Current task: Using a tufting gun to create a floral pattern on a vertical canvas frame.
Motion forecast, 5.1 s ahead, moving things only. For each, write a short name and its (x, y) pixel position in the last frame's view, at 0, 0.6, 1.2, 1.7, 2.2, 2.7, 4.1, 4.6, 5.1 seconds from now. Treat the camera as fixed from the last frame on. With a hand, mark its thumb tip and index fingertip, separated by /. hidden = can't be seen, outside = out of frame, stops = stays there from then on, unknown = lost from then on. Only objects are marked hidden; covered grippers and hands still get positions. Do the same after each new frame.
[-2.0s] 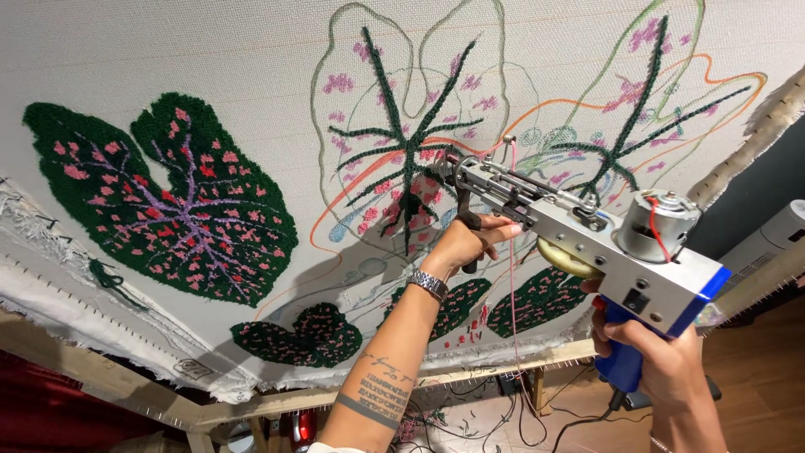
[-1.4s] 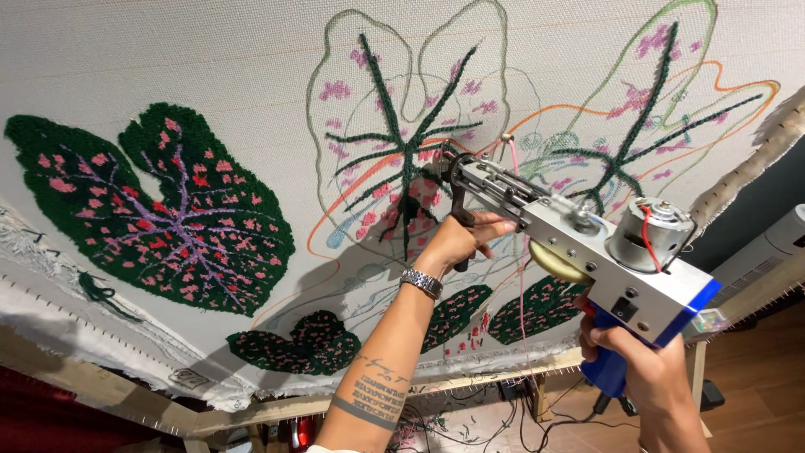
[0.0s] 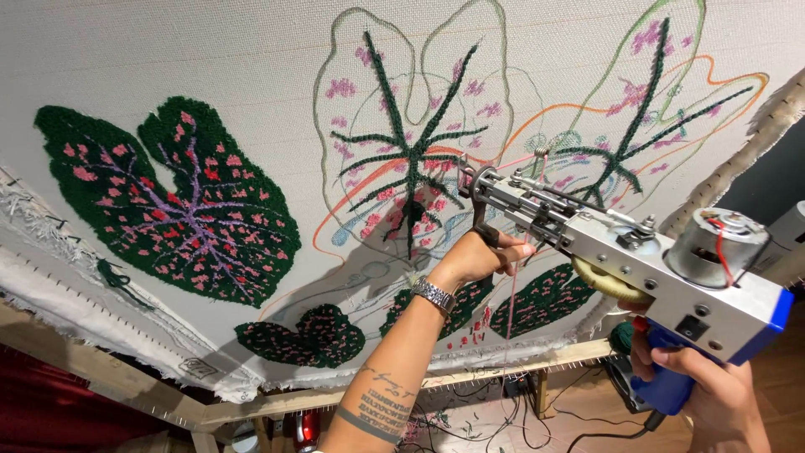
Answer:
silver and blue tufting gun: (636, 271) (625, 260) (603, 258) (622, 265) (625, 263) (627, 263) (604, 257) (644, 269) (660, 264)
left hand: (530, 249)/(528, 252) (523, 247)/(521, 250) (515, 230)/(509, 231) (531, 245)/(524, 241) (532, 247)/(527, 242) (531, 246)/(527, 242) (511, 225)/(505, 221) (538, 242)/(534, 252) (534, 244)/(530, 232)
right hand: (667, 357)/(653, 315) (647, 339)/(628, 293) (609, 326)/(601, 292) (643, 342)/(626, 307) (651, 343)/(632, 305) (649, 340)/(632, 297) (610, 322)/(601, 289) (671, 350)/(654, 317) (685, 342)/(668, 300)

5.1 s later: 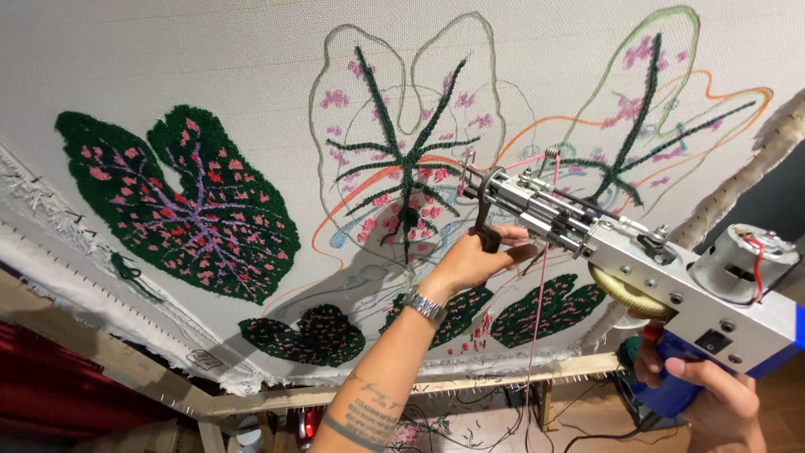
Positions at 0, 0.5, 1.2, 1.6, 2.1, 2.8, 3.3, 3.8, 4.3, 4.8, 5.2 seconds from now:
silver and blue tufting gun: (658, 281) (644, 268) (633, 265) (622, 259) (619, 256) (600, 255) (582, 255) (584, 252) (611, 263) (631, 275) (620, 270)
left hand: (527, 254)/(526, 242) (449, 191)/(437, 181) (446, 209)/(438, 210) (494, 241)/(491, 228) (518, 248)/(512, 250) (508, 235)/(502, 231) (496, 223)/(480, 216) (497, 217)/(488, 211) (507, 247)/(497, 224) (528, 260)/(529, 251) (525, 254)/(522, 253)
right hand: (682, 364)/(669, 320) (677, 348)/(660, 305) (674, 345)/(651, 305) (660, 337)/(636, 293) (655, 333)/(631, 290) (620, 330)/(606, 285) (592, 322)/(587, 288) (594, 318)/(587, 283) (641, 343)/(624, 300) (664, 361)/(641, 320) (655, 352)/(630, 307)

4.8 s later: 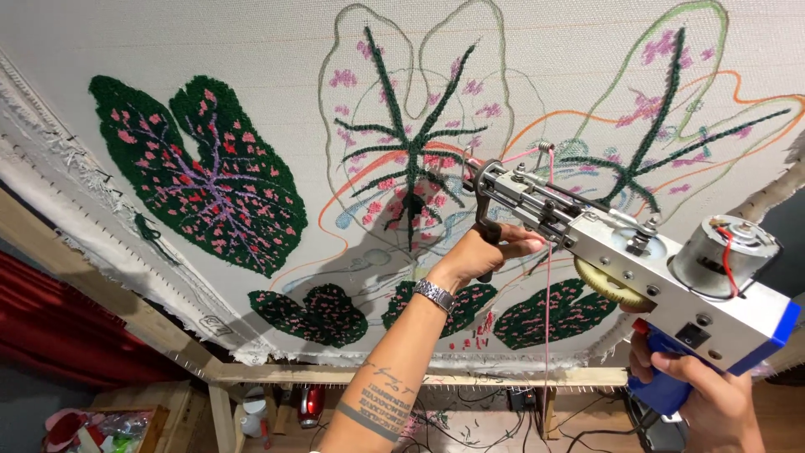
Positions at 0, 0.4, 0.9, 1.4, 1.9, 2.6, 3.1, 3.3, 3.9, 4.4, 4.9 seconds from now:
silver and blue tufting gun: (642, 273) (629, 266) (630, 263) (625, 262) (614, 259) (590, 249) (606, 253) (620, 259) (659, 276) (637, 268) (627, 265)
left hand: (537, 250)/(541, 243) (534, 244)/(533, 244) (529, 253)/(523, 255) (531, 252)/(528, 246) (528, 239)/(525, 235) (512, 221)/(506, 215) (516, 220)/(511, 208) (531, 233)/(512, 213) (545, 247)/(549, 249) (537, 256)/(529, 261) (535, 254)/(532, 251)
right hand: (666, 362)/(648, 320) (655, 350)/(636, 305) (655, 349)/(637, 306) (648, 344)/(631, 296) (623, 337)/(615, 292) (592, 319)/(586, 288) (608, 322)/(599, 292) (636, 339)/(625, 292) (690, 371)/(675, 321) (663, 354)/(643, 313) (653, 348)/(637, 297)

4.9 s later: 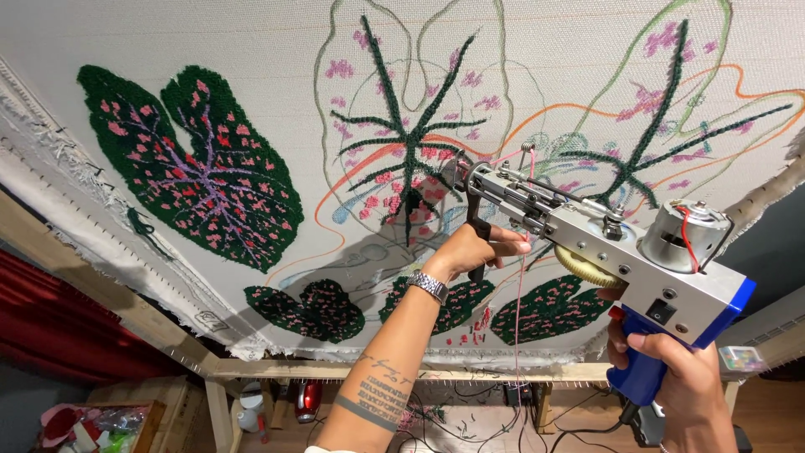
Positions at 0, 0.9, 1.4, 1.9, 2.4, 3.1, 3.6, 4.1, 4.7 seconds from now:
silver and blue tufting gun: (616, 259) (594, 256) (581, 252) (596, 256) (642, 271) (625, 268) (618, 265) (600, 258) (596, 264)
left hand: (527, 248)/(524, 245) (512, 225)/(509, 226) (503, 218)/(503, 218) (500, 219)/(508, 212) (528, 242)/(540, 238) (523, 250)/(530, 250) (521, 245)/(528, 246) (510, 223)/(515, 228) (502, 227)/(505, 225)
right hand: (641, 339)/(625, 290) (599, 328)/(597, 291) (582, 322)/(579, 292) (599, 325)/(592, 290) (668, 359)/(650, 325) (651, 348)/(635, 299) (640, 343)/(627, 294) (607, 332)/(598, 296) (602, 332)/(594, 298)

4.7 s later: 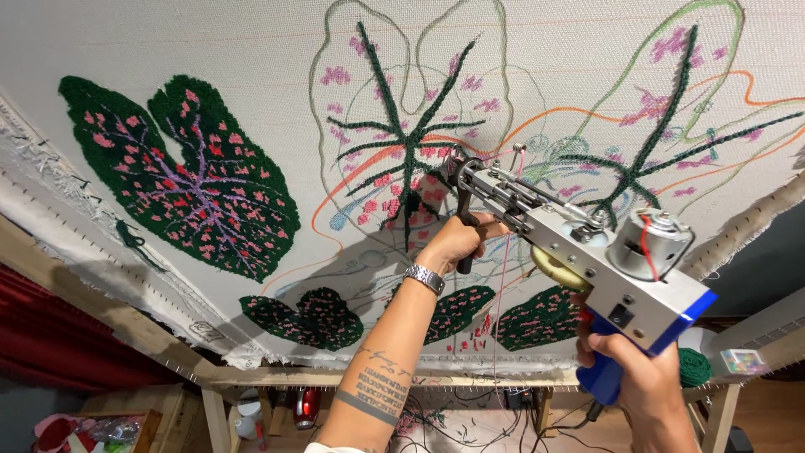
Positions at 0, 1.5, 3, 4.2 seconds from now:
silver and blue tufting gun: (594, 267) (624, 272) (581, 261) (636, 283)
left hand: (499, 230)/(502, 227) (524, 251)/(517, 254) (491, 224)/(494, 221) (536, 250)/(529, 259)
right hand: (600, 338)/(592, 302) (651, 348)/(632, 305) (572, 327)/(568, 310) (648, 363)/(638, 331)

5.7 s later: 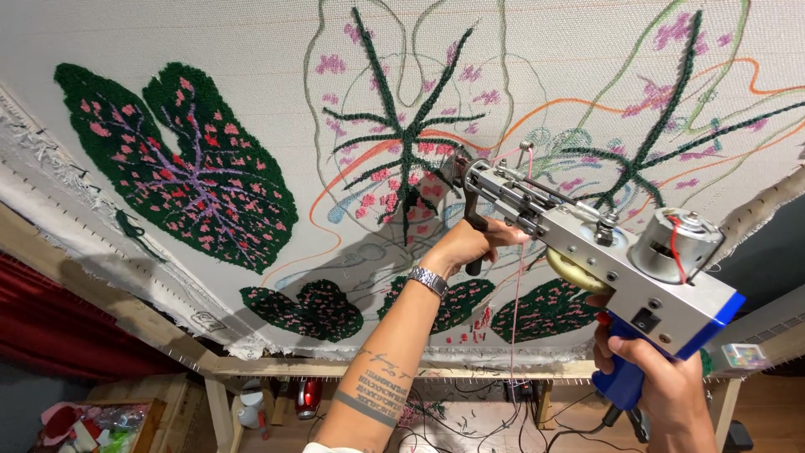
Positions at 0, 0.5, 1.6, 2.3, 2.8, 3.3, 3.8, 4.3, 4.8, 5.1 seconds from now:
silver and blue tufting gun: (610, 266) (588, 256) (625, 270) (662, 285) (674, 290) (673, 290) (670, 289) (670, 290) (667, 289) (663, 291)
left hand: (520, 238)/(522, 239) (508, 221)/(502, 228) (529, 243)/(520, 248) (503, 233)/(503, 228) (450, 169)/(447, 161) (453, 168)/(447, 170) (451, 178)/(446, 173) (453, 164)/(448, 164) (440, 188)/(434, 189) (446, 187)/(441, 183)
right hand: (619, 341)/(605, 305) (588, 326)/(586, 294) (646, 351)/(631, 314) (694, 376)/(676, 335) (707, 383)/(687, 341) (706, 384)/(684, 343) (705, 382)/(678, 335) (707, 385)/(686, 340) stops

